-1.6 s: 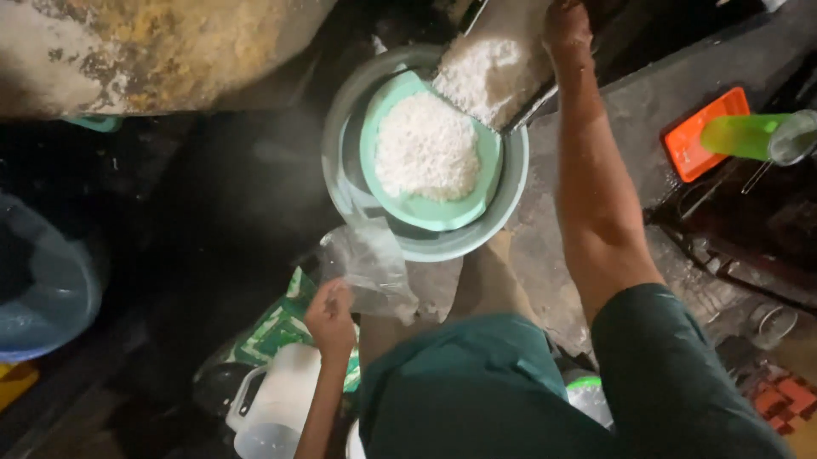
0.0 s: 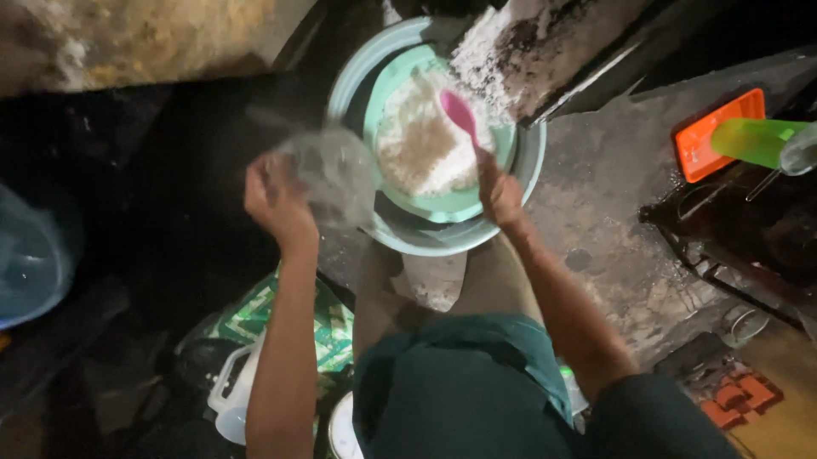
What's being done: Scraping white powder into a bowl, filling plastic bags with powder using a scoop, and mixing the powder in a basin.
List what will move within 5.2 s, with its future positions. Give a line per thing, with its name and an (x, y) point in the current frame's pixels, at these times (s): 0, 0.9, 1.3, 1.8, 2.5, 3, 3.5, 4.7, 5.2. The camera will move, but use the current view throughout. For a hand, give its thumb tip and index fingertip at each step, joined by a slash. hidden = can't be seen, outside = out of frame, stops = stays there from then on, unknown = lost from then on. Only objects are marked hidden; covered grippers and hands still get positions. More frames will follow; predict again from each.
clear plastic bag: (329, 176) (381, 136) (437, 104) (444, 113) (392, 136) (391, 129) (444, 124) (385, 143) (399, 147)
pink plastic scoop: (460, 115) (478, 156) (487, 177) (474, 136) (476, 122) (482, 148) (489, 179) (441, 110) (466, 164)
left hand: (268, 160)/(278, 159) (328, 126)/(328, 112) (406, 86)/(402, 75) (463, 125)/(460, 111) (348, 151)/(348, 136) (368, 141)/(367, 127) (426, 114)/(428, 107) (330, 155)/(331, 145) (360, 143)/(365, 142)
right hand: (486, 174)/(479, 151) (466, 171)/(461, 166) (514, 189)/(511, 181) (501, 174)/(493, 138) (495, 148)/(507, 163) (452, 170)/(453, 165) (520, 188)/(520, 182) (464, 127)/(471, 139) (478, 160)/(470, 156)

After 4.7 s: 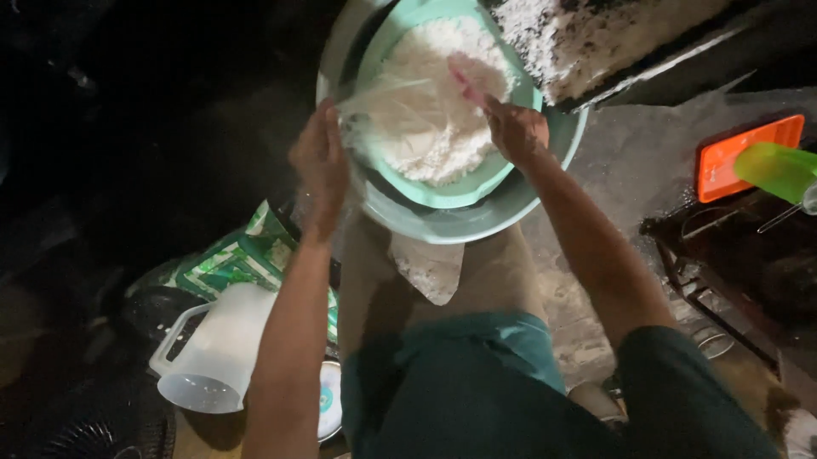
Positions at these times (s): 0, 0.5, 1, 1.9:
clear plastic bag: (398, 112) (414, 120) (439, 104) (416, 118)
pink plastic scoop: (467, 83) (483, 152) (502, 170) (524, 97)
left hand: (327, 116)/(330, 103) (367, 107)/(373, 106) (415, 118)/(388, 62) (399, 155)/(387, 141)
right hand: (489, 108)/(493, 124) (497, 150)/(489, 143) (540, 168)/(557, 168) (559, 177)/(539, 143)

